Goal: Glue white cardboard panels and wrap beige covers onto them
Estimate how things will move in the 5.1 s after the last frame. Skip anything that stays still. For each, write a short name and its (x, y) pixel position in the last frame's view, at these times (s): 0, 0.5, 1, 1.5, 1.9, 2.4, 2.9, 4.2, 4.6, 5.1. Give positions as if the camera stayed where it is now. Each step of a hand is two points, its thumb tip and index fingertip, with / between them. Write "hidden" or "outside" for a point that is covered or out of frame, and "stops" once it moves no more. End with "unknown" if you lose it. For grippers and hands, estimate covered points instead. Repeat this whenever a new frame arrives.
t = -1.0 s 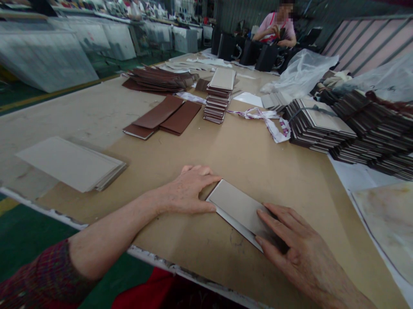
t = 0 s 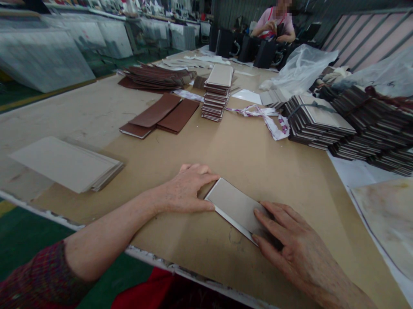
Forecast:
left hand: (217, 208)/(222, 180) (217, 209)/(223, 181) (217, 208)/(225, 177) (217, 209)/(224, 182) (216, 209)/(224, 180) (216, 207)/(225, 175) (216, 209)/(224, 181) (212, 205)/(222, 190) stops
right hand: (261, 232)/(255, 213) (260, 232)/(254, 216) (261, 232)/(254, 217) (262, 232)/(255, 218) (262, 231)/(254, 217) (261, 232)/(254, 218) (262, 231)/(255, 219) (283, 253)/(276, 222) (284, 258)/(279, 227) (286, 258)/(278, 230)

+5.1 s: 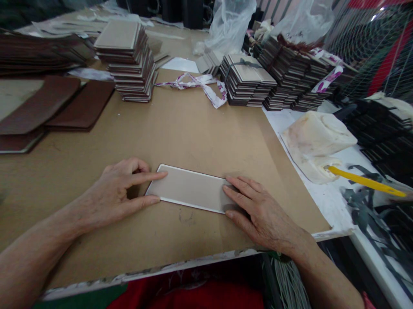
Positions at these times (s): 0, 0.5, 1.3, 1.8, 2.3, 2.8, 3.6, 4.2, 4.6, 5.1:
beige-covered cardboard panel: (193, 190) (193, 189) (199, 191) (200, 195) (186, 218) (184, 218) (140, 160) (185, 201) (187, 202) (180, 200)
left hand: (157, 195)/(166, 175) (155, 196)/(166, 176) (174, 221)/(175, 185) (161, 210)/(170, 182) (145, 213)/(160, 186) (139, 215)/(156, 184) (88, 203)/(100, 196) (159, 230)/(164, 200) (161, 228)/(166, 204) (134, 205)/(136, 177)
right hand: (231, 211)/(223, 190) (230, 209)/(223, 191) (226, 228)/(227, 195) (269, 219)/(260, 193) (228, 273)/(215, 234) (232, 239)/(204, 228) (205, 169)/(149, 165) (238, 212)/(204, 213) (246, 204)/(215, 201) (195, 214)/(184, 181)

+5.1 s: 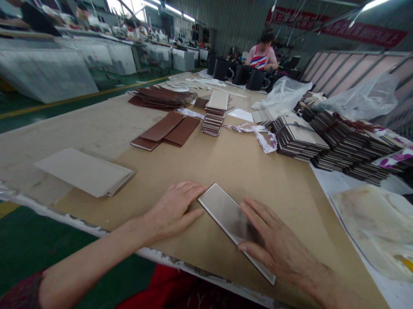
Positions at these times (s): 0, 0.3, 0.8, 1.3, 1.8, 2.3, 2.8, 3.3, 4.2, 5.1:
beige-covered cardboard panel: (234, 222) (229, 221) (227, 218) (227, 218) (227, 219) (236, 225) (232, 229) (235, 233) (242, 232) (238, 232)
left hand: (202, 211)/(208, 191) (201, 202)/(208, 187) (201, 200)/(209, 188) (201, 200)/(210, 188) (202, 200)/(210, 188) (201, 203)/(210, 202) (200, 204)/(209, 202) (199, 204)/(208, 202) (198, 209)/(206, 204) (209, 252)/(219, 217)
right hand: (243, 241)/(239, 208) (224, 230)/(224, 199) (225, 230)/(224, 201) (224, 231)/(224, 201) (225, 231)/(224, 201) (234, 210)/(228, 196) (228, 189)/(228, 212) (210, 168)/(207, 185) (290, 266)/(277, 235) (243, 290)/(242, 242)

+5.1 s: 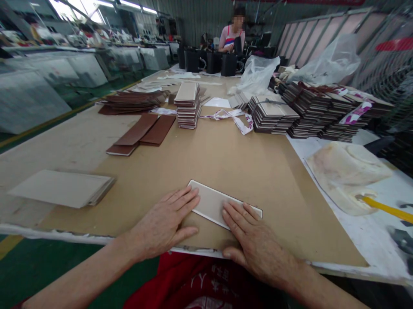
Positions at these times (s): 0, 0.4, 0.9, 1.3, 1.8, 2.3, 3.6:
beige-covered cardboard panel: (219, 207) (220, 209) (214, 237) (216, 233) (210, 198) (229, 222) (222, 211)
left hand: (196, 230)/(201, 198) (195, 233)/(200, 204) (180, 260)/(192, 234) (161, 242)/(185, 229) (199, 218)/(197, 198) unknown
right hand: (227, 252)/(223, 215) (234, 251)/(229, 214) (250, 261)/(233, 242) (266, 255)/(241, 243) (264, 228)/(241, 213) (243, 214)/(236, 212) (224, 172)/(232, 186)

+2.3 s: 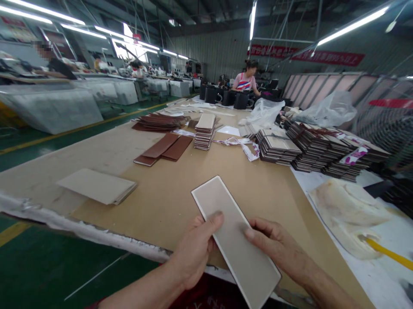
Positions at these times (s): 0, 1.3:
beige-covered cardboard panel: (234, 236) (230, 221)
right hand: (247, 229)/(240, 229) (235, 189)/(239, 203)

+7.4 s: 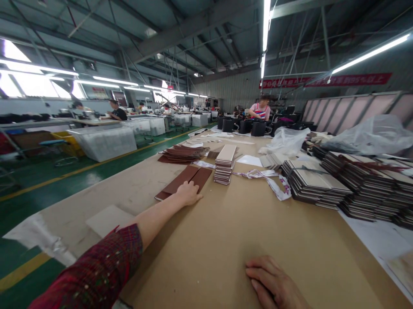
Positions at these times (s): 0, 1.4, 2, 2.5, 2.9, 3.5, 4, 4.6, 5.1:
bunch of brown-backed white panels: (199, 180) hidden (274, 273) (258, 281) (249, 261) (249, 271) (246, 267) (266, 286) (285, 247)
brown-backed white panel: hidden hidden (245, 296) (241, 300) (228, 271) (239, 294) (238, 288) (236, 281) (237, 265)
right hand: (253, 280)/(243, 278) (265, 297)/(253, 294) (281, 283)/(264, 263) (273, 290)/(265, 277) (275, 278)/(275, 277) (257, 280)/(257, 251) (245, 308)/(248, 250) (281, 295)/(264, 259) (298, 259)/(286, 234)

